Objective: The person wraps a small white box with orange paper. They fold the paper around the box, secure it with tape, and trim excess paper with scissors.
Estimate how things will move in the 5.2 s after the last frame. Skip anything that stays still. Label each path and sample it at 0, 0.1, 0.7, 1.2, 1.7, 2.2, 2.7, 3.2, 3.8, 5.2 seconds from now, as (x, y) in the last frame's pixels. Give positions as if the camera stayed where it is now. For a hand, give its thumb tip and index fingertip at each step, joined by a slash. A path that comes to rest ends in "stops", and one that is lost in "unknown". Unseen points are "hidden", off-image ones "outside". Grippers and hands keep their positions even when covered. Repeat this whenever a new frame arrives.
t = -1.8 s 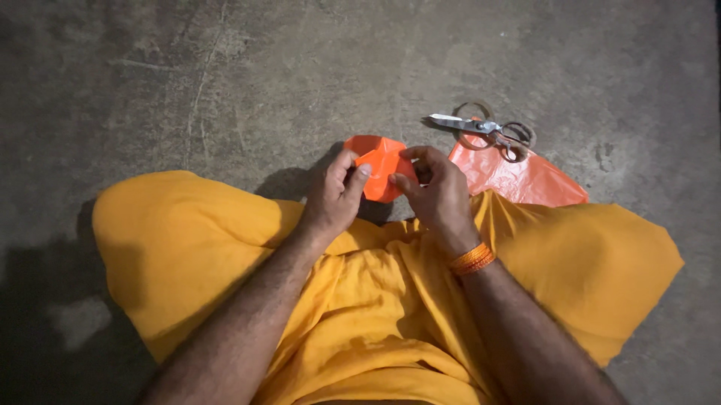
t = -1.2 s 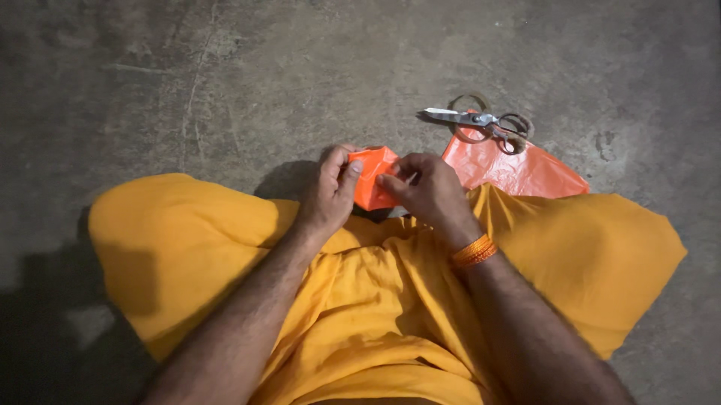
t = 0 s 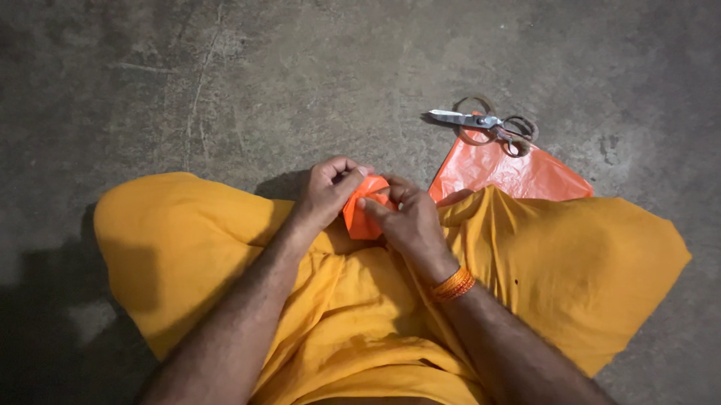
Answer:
orange wrapping sheet: (365, 209) (365, 209) (366, 209) (365, 206) (367, 206) (376, 200) (383, 200) stops
left hand: (362, 171)/(368, 175) (363, 170)/(367, 176) (363, 171)/(368, 176) (363, 169)/(368, 177) (360, 167)/(372, 171) (369, 189)/(366, 185) (372, 189)/(374, 184) (374, 185)/(376, 185) stops
right hand: (363, 201)/(369, 203) (364, 202)/(366, 203) (369, 203)/(367, 200) (359, 204)/(359, 196) (370, 198)/(368, 186) (380, 189)/(378, 182) (401, 184)/(398, 166) (394, 192)/(388, 174) (398, 193)/(394, 183) (486, 127)/(482, 128)

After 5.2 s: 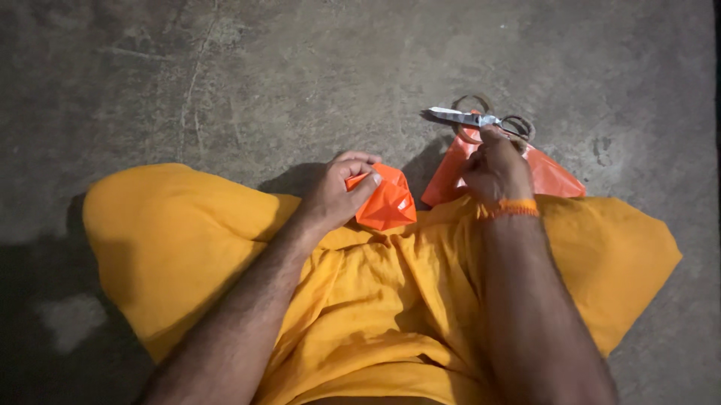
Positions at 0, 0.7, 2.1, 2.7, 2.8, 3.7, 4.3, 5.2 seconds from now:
small pink-white printed box: hidden hidden hidden (369, 220) (369, 221) (366, 225) (367, 180) hidden
orange wrapping sheet: (386, 199) (387, 198) (382, 194) (375, 204) (371, 203) (374, 200) (370, 158) (361, 149)
left hand: (375, 177)/(376, 181) (379, 177)/(379, 179) (357, 186)/(366, 189) (360, 217)/(341, 224) (351, 215)/(338, 205) (355, 207)/(345, 211) (343, 169)/(341, 133) (331, 137)/(345, 108)
right hand: (486, 125)/(482, 126) (479, 121)/(476, 121) (401, 188)/(394, 161) (395, 196)/(381, 172) (389, 198)/(381, 172) (379, 227)/(377, 165) (393, 172)/(406, 126) (385, 178)/(388, 154)

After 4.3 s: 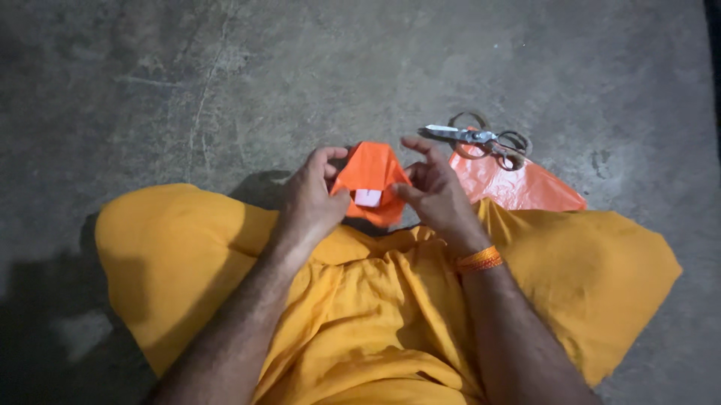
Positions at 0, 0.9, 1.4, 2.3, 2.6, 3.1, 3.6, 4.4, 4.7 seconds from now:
orange wrapping sheet: (371, 175) (362, 166) (356, 177) (351, 169) (353, 176) (348, 187) (344, 185) (360, 163) (361, 169)
left hand: (344, 187)/(342, 152) (332, 156)/(345, 128) (317, 176)/(328, 144) (309, 149)/(323, 138) (312, 166)/(324, 136) (325, 177)/(350, 150) (323, 148)/(325, 144) (311, 130)/(311, 146) (350, 166)/(350, 163)
right hand: (393, 189)/(405, 143) (385, 194)/(388, 171) (379, 202)/(371, 192) (378, 190)/(379, 169) (384, 192)/(378, 164) (357, 209)/(370, 147) (359, 220)/(374, 170) (374, 194)/(395, 146) (378, 192)/(382, 154)

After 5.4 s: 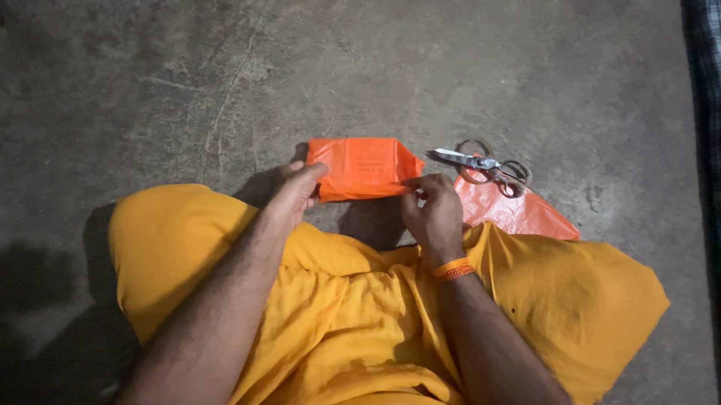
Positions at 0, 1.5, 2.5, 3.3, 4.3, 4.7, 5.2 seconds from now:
small pink-white printed box: hidden (383, 192) (353, 159) (342, 158) (307, 131) (301, 137) (332, 154)
orange wrapping sheet: (363, 169) (406, 186) (387, 202) (384, 203) (395, 176) (403, 184) (434, 190)
left hand: (325, 168)/(323, 167) (371, 206)/(359, 141) (352, 181)/(335, 141) (349, 192)/(323, 119) (259, 112)/(327, 120) (256, 114)/(327, 123) (288, 122)/(347, 137)
right hand: (408, 191)/(409, 183) (440, 159)/(439, 163) (412, 171)/(418, 163) (412, 184)/(409, 176) (454, 168)/(455, 158) (464, 181)/(467, 151) (383, 186)/(383, 167)

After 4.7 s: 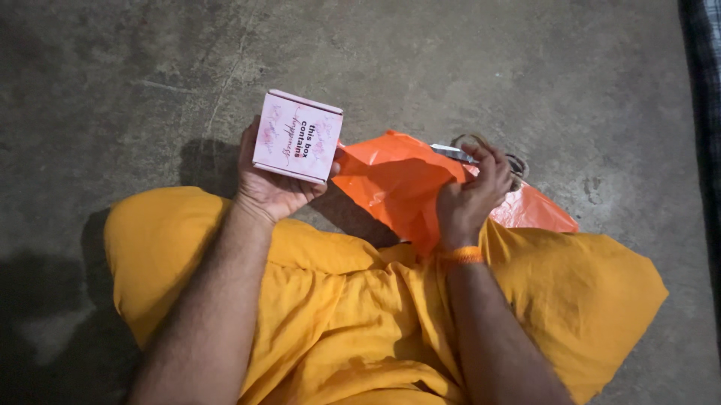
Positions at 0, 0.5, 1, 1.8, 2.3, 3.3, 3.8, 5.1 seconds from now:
small pink-white printed box: (297, 136) (329, 153) (336, 150) (331, 148) (327, 147) (315, 136) (340, 157) (338, 154)
orange wrapping sheet: (401, 182) (431, 186) (420, 183) (409, 174) (409, 173) (402, 167) (392, 164) (392, 164)
left hand: (253, 114)/(324, 123) (284, 121)/(344, 136) (302, 131)/(343, 143) (297, 127)/(342, 140) (288, 124)/(340, 139) (270, 118)/(325, 119) (315, 150)/(346, 146) (303, 135)/(342, 142)
right hand: (462, 178)/(464, 147) (381, 185)/(380, 166) (389, 181)/(392, 171) (401, 183)/(392, 171) (398, 184)/(394, 173) (363, 195)/(377, 184) (390, 166)/(385, 177) (383, 171)/(382, 170)

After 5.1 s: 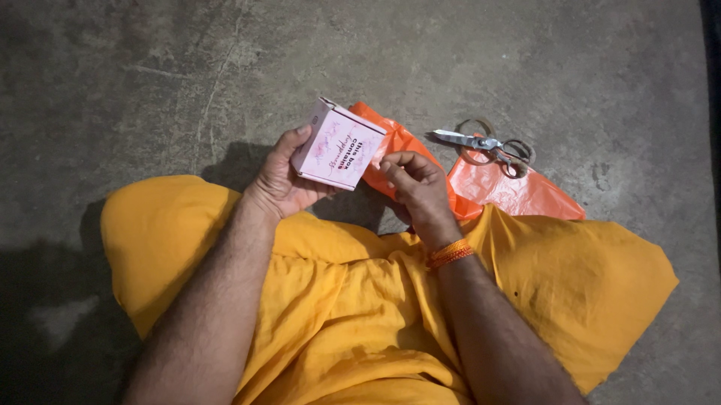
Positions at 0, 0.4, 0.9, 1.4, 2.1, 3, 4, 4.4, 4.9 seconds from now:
small pink-white printed box: (339, 145) (331, 142) (317, 130) (324, 132) stops
left hand: (302, 126)/(343, 132) (284, 113)/(344, 127) (268, 108)/(331, 112) (294, 119)/(323, 121) (296, 117)/(322, 119) (298, 119)/(321, 117) (299, 118)/(326, 118) (302, 119)/(327, 119) (303, 120)/(329, 124)
right hand: (386, 162)/(385, 161) (389, 160)/(390, 170) (409, 156)/(407, 159) (550, 121)/(550, 121) (548, 143)/(546, 134) (523, 159)/(530, 149) (514, 167)/(520, 157) (513, 176)/(518, 155) (496, 163)/(520, 146)

